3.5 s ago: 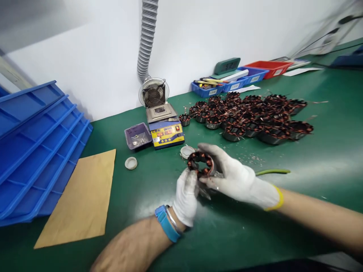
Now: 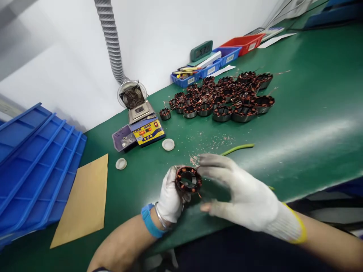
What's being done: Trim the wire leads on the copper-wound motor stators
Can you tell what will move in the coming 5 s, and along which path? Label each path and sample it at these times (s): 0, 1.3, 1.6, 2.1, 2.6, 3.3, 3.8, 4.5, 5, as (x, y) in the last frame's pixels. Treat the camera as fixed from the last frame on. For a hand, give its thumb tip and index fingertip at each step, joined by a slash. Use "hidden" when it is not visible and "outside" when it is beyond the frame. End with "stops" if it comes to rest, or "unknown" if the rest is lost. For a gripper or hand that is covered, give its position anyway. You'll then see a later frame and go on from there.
copper-wound motor stator: (188, 181) (189, 200) (189, 198) (188, 203) (185, 203) (185, 195) (173, 179) (161, 165) (161, 167)
left hand: (174, 160)/(184, 167) (207, 222)/(192, 201) (182, 168)/(190, 198) (198, 207)/(189, 201) (198, 224)/(185, 205) (182, 182)/(184, 188) unknown
right hand: (201, 204)/(198, 172) (223, 185)/(210, 204) (210, 205)/(218, 213) (204, 196)/(213, 208) (213, 188)/(207, 205) (205, 189)/(211, 200) (190, 189)/(189, 179) (186, 170)/(179, 164) (176, 176)/(176, 172)

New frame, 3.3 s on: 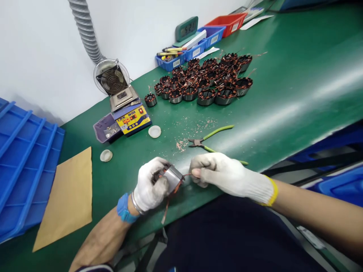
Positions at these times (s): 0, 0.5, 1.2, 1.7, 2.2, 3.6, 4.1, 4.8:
copper-wound motor stator: (171, 179) (159, 166) (148, 153) (147, 155) (136, 187) (165, 182) (163, 187) (153, 185)
right hand: (190, 171)/(196, 180) (176, 173)/(175, 163) (172, 155)/(165, 150) (162, 163)/(162, 158) (170, 178)/(165, 170) (184, 185)/(180, 186) (164, 181)/(176, 191) (167, 173)/(162, 164)

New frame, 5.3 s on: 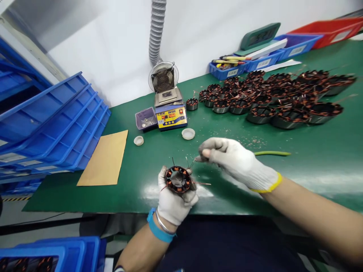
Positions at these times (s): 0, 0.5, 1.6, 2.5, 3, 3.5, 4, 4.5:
copper-wound motor stator: (178, 180) (177, 182) (182, 191) (194, 190) (189, 180) (185, 176) (181, 179) (176, 175)
left hand: (167, 161)/(189, 173) (165, 165)/(189, 175) (170, 172)/(188, 185) (177, 165)/(195, 172) (167, 165)/(187, 167) (185, 176)/(180, 164) (193, 181)/(175, 167) (168, 176)/(161, 162)
right hand: (194, 159)/(197, 156) (210, 153)/(211, 154) (192, 174)/(197, 179) unknown

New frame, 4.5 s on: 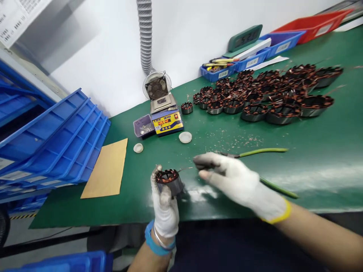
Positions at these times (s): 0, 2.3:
copper-wound motor stator: (170, 182) (291, 136)
left hand: (165, 183)/(159, 169) (170, 165)/(195, 169)
right hand: (199, 166)/(197, 160) (177, 172)/(178, 176)

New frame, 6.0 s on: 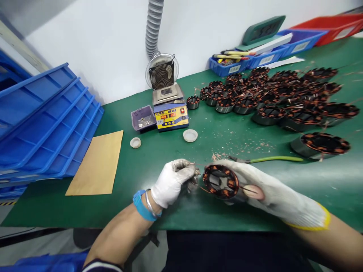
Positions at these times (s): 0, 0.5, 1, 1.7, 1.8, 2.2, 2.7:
copper-wound motor stator: (222, 182) (219, 164) (213, 140) (209, 121) (208, 122) (203, 123) (170, 71)
left hand: (204, 164)/(193, 173) (202, 174)/(189, 153) (189, 163)/(180, 150) (187, 163)/(180, 151) (187, 162)/(180, 151) (187, 163)/(179, 151) (190, 166)/(181, 150)

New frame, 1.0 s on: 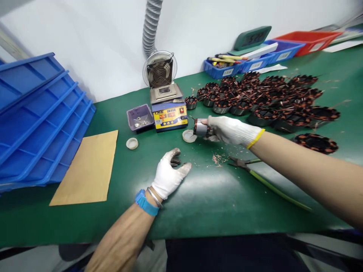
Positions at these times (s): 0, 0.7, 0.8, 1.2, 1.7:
copper-wound motor stator: (216, 141) (208, 122) (207, 122) (202, 124) (170, 69)

